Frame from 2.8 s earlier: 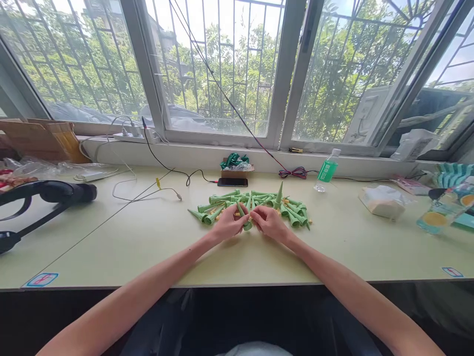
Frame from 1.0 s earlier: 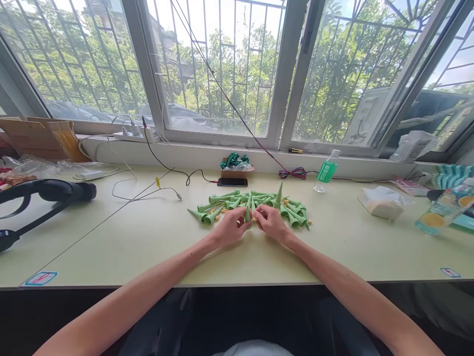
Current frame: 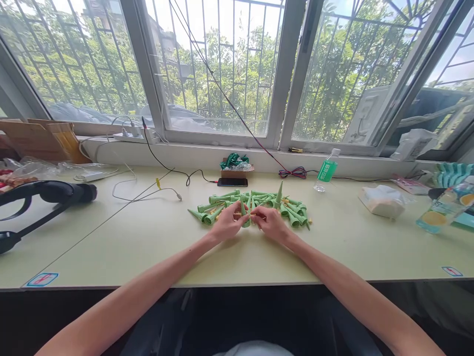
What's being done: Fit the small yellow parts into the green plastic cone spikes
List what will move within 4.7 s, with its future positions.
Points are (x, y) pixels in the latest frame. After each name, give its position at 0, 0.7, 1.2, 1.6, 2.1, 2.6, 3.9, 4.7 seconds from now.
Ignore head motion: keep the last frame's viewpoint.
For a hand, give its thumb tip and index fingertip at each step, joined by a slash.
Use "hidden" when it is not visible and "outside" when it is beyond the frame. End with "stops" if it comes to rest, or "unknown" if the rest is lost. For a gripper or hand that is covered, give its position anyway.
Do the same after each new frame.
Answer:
right hand: (251, 216)/(251, 220) (253, 214)/(257, 226) (251, 215)/(251, 213) (251, 215)/(252, 217) (253, 215)/(262, 224) (251, 217)/(249, 213) (253, 215)/(257, 227) (249, 219)/(250, 221)

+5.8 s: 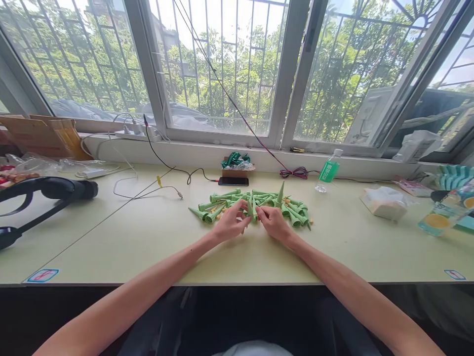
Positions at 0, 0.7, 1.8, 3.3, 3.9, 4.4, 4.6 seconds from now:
left hand: (254, 217)/(250, 212) (254, 211)/(250, 208) (248, 202)/(250, 229) (256, 217)/(248, 226) (258, 226)/(254, 225) (255, 224)/(251, 224) (255, 221)/(252, 220)

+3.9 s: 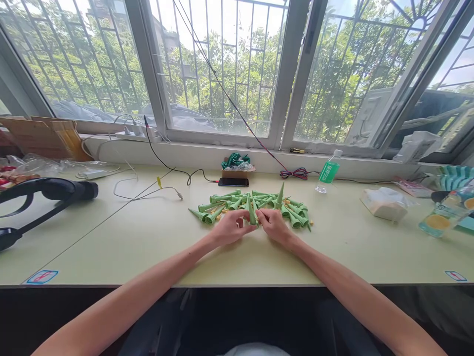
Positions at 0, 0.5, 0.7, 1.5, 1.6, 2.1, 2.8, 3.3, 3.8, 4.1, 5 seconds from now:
green plastic cone spike: (252, 214) (251, 214) (252, 212) (256, 212) (256, 212) (257, 223) (255, 220) (252, 212) (251, 208) (253, 209) (253, 213)
left hand: (258, 227)/(254, 226) (255, 225)/(251, 225) (255, 222)/(252, 221) (252, 207)/(253, 227) (253, 208)/(254, 227) (256, 216)/(251, 227) (256, 219)/(248, 220) (254, 218)/(251, 216) (255, 218)/(246, 215) (255, 216)/(252, 224) (252, 208)/(250, 223)

